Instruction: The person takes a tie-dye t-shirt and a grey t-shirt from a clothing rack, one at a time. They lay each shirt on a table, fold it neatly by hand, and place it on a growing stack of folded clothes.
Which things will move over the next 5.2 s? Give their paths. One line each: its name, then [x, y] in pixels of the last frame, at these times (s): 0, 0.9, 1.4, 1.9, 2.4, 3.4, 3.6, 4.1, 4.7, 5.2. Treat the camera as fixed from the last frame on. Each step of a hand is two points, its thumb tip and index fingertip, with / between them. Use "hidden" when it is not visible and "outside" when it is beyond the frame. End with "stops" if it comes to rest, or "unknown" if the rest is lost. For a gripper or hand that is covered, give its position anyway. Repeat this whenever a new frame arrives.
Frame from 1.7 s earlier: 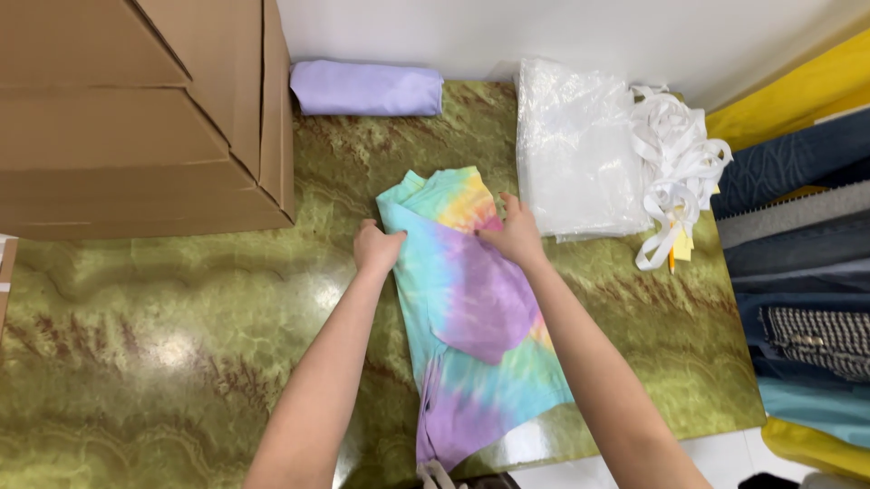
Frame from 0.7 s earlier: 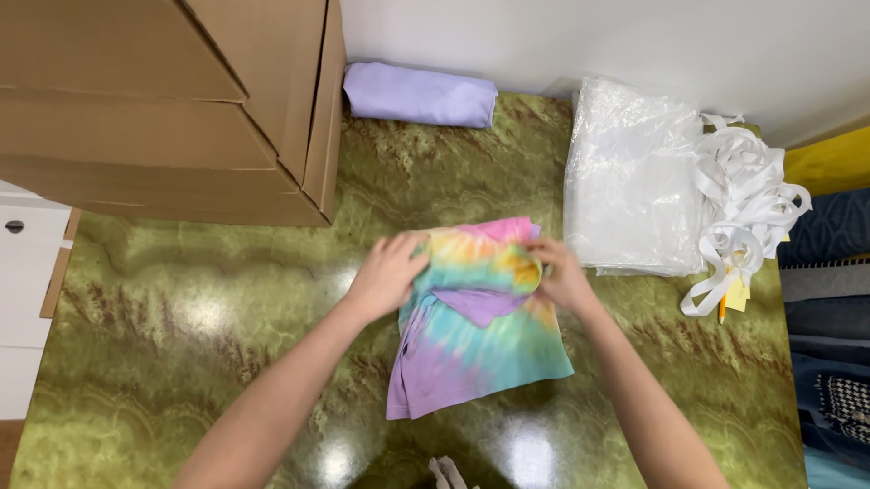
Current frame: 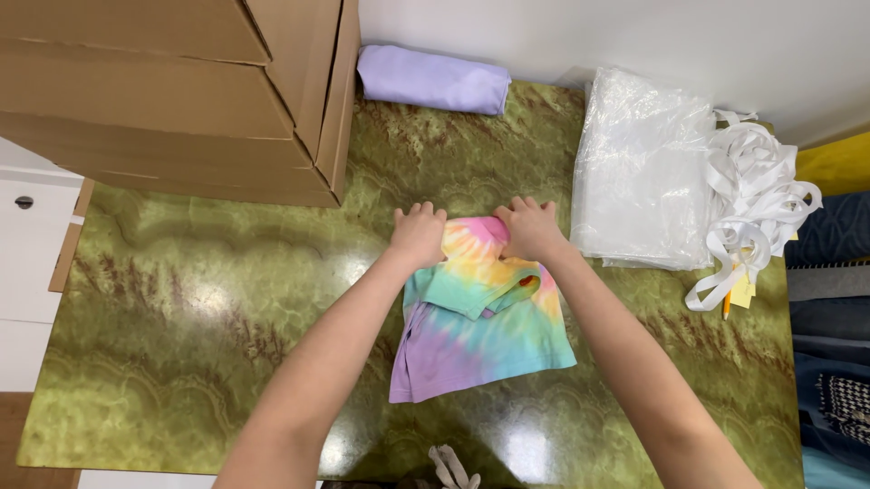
tie-dye t-shirt: [477, 304] [471, 311] [471, 311] [467, 301] [463, 313] [458, 300] [457, 280] [448, 157] [443, 127] [443, 127]
left hand: [442, 260]/[439, 221] [454, 287]/[446, 283] [450, 290]/[438, 262] [433, 303]/[440, 285] [449, 322]/[434, 315] [437, 307]/[417, 271] [406, 285]/[371, 253] [398, 283]/[370, 252] [398, 283]/[374, 251] [403, 296]/[378, 267]
right hand: [503, 257]/[499, 219] [504, 294]/[507, 268] [492, 295]/[492, 258] [500, 304]/[502, 293] [474, 310]/[486, 284] [453, 329]/[462, 280] [450, 308]/[461, 259] [441, 180]/[454, 130] [433, 196]/[455, 153] [467, 321]/[486, 287]

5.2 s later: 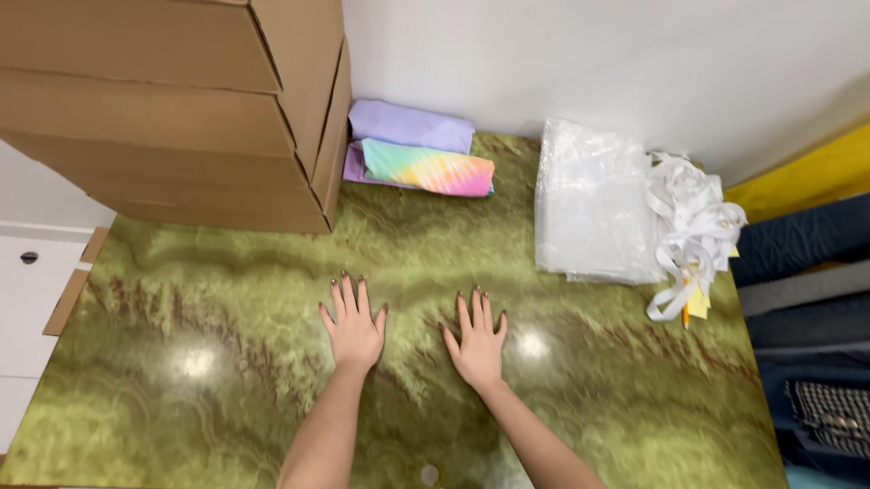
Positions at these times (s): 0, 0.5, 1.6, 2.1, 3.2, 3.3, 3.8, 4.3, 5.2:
left hand: [384, 309]/[362, 283] [406, 374]/[381, 337] outside unknown
right hand: [443, 329]/[459, 297] [464, 404]/[481, 371] outside unknown

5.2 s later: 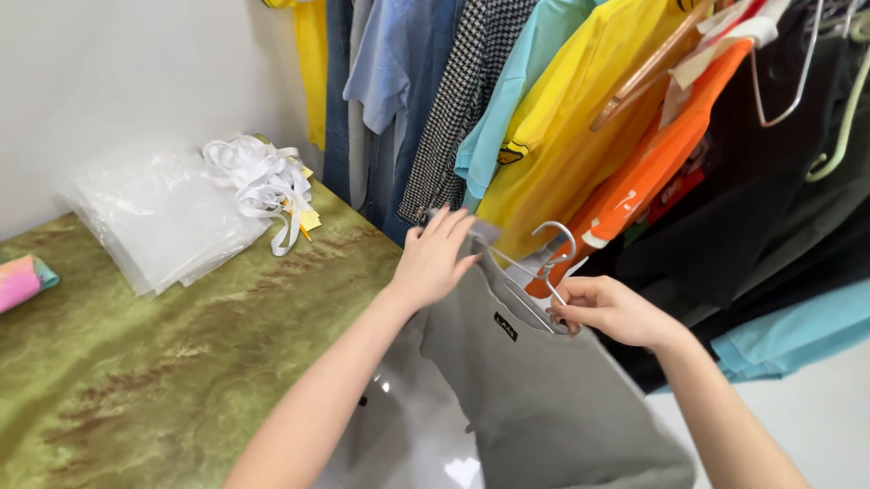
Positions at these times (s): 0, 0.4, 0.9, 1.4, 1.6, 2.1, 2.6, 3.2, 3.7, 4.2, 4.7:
grey t-shirt with black label: [544, 401] [501, 362] [486, 359] [494, 346] [496, 329] [446, 319] [457, 309] [520, 268] [534, 234] [508, 241] [474, 278]
white wire hanger: [523, 278] [552, 285] [538, 288] [550, 289] [559, 263] [653, 215] [775, 210] [737, 93] [745, 37] [728, 26] [672, 37]
left hand: [472, 257]/[472, 221] [454, 276]/[450, 282] [449, 269]/[444, 279] [409, 230]/[408, 234] [400, 221]/[398, 232] [480, 249]/[462, 259] [498, 237]/[477, 249] [550, 203]/[529, 218] [546, 197]/[527, 210] [527, 194]/[511, 205] [515, 178]/[505, 189]
right hand: [557, 314]/[555, 324] [586, 303]/[578, 317] [535, 282]/[541, 307] [560, 285]/[571, 307] [603, 262]/[605, 299] [691, 184]/[685, 213] [821, 162]/[785, 225] outside/[756, 10] outside outside outside

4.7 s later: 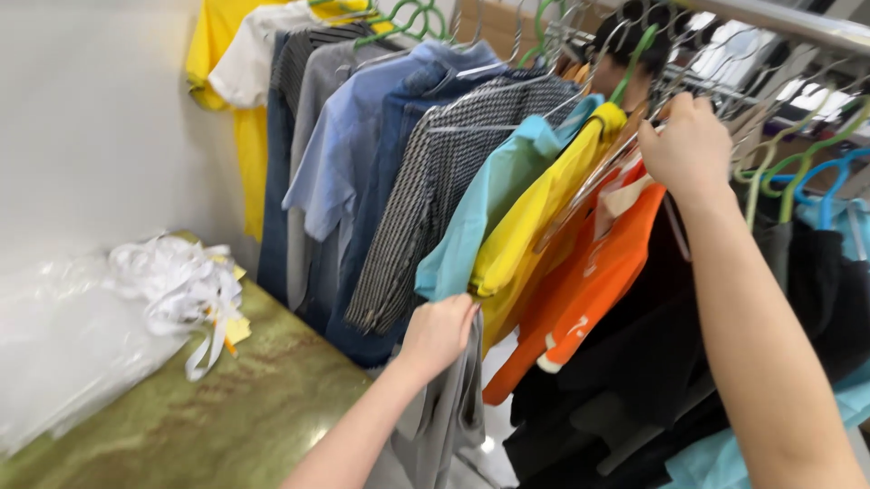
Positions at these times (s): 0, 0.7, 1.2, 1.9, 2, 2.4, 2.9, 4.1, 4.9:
grey t-shirt with black label: [438, 414] [324, 477] outside outside outside outside outside outside outside
left hand: [476, 309]/[466, 318] [360, 354]/[350, 366] [71, 468]/outside outside outside outside outside outside outside
right hand: [644, 129]/[669, 126] [397, 474]/[390, 382] [364, 444]/[351, 435] [61, 436]/[59, 438] outside outside outside [74, 451]/[86, 450] outside

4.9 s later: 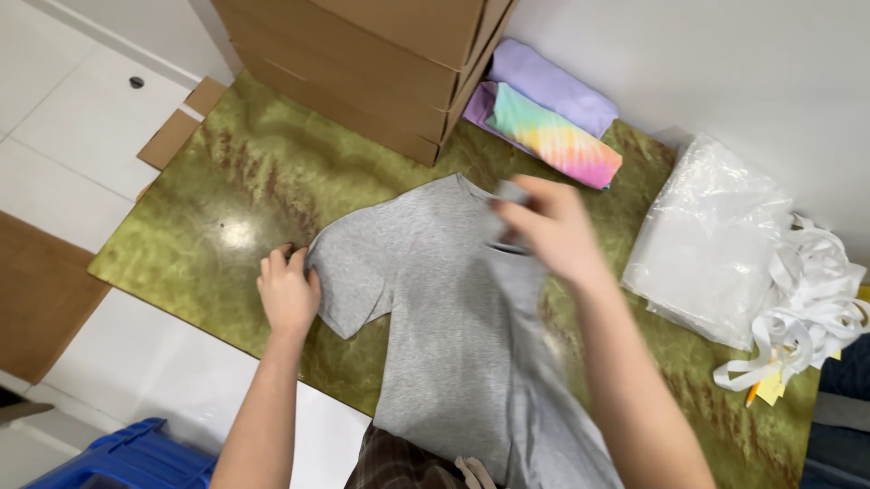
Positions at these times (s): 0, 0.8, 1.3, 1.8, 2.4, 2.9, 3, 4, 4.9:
grey t-shirt with black label: [455, 333] [428, 320] [405, 317] [352, 277] [409, 278] [428, 257] [432, 261] [435, 277] [512, 270]
left hand: [312, 275]/[303, 255] [347, 252]/[316, 222] [282, 284]/[276, 281] [309, 296]/[295, 246] [516, 344]/[523, 302] [456, 288]/[455, 249] [422, 265]/[422, 244] [337, 265]/[295, 255] [384, 311]/[369, 311]
right hand: [494, 212]/[492, 207] [479, 256]/[507, 248] [417, 196]/[419, 190] [470, 279]/[476, 234] [586, 232]/[594, 227] [623, 292]/[631, 278] [613, 308]/[619, 296] [580, 328]/[605, 332] [657, 277]/[687, 266]

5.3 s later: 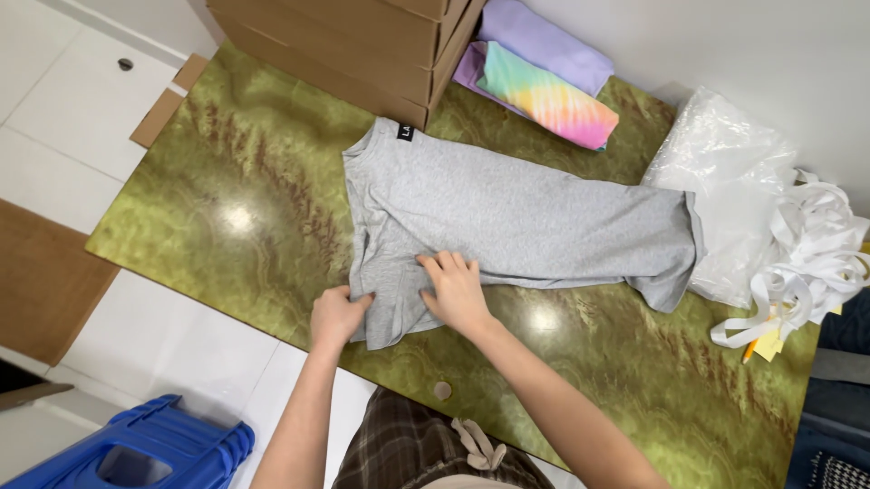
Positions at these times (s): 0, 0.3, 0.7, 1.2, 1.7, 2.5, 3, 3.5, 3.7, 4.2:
grey t-shirt with black label: [500, 224] [496, 229] [496, 230] [494, 234] [497, 232] [504, 250] [516, 238] [512, 238] [510, 237] [569, 240]
left hand: [375, 297]/[362, 300] [352, 312]/[341, 311] [380, 304]/[357, 304] [342, 310]/[335, 314] [385, 307]/[378, 319] [364, 285]/[370, 274] [389, 219]/[363, 198] [370, 214]/[323, 212] [368, 218]/[336, 208] [488, 287]/[507, 249]
right hand: [427, 295]/[421, 262] [466, 334]/[460, 323] [449, 340]/[445, 328] [432, 350]/[430, 341] [400, 366]/[401, 311] [447, 334]/[448, 336] [528, 209]/[553, 183] [444, 282]/[453, 243] [445, 284]/[457, 246] [519, 267]/[538, 240]

